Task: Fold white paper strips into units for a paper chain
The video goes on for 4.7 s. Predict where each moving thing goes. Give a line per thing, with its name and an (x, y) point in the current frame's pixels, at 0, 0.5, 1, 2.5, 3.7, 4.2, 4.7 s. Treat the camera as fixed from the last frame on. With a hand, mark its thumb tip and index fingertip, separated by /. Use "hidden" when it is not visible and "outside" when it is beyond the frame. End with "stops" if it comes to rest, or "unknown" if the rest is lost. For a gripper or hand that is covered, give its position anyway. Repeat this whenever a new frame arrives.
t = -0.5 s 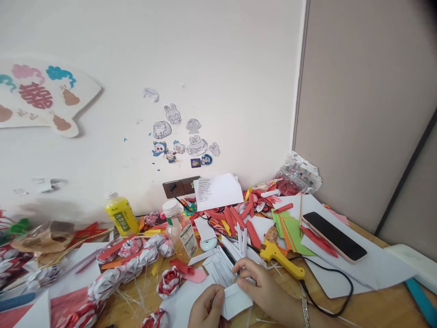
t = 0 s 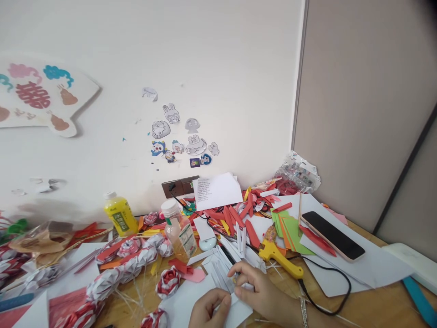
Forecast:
white paper strip: (237, 310) (238, 312) (237, 311) (226, 283) (229, 286) stops
right hand: (237, 292)/(230, 279) (236, 296)/(228, 286) (235, 290)/(231, 277) (235, 281)/(233, 282) (235, 283)/(234, 282) (236, 278)/(234, 283) (238, 278)/(233, 279)

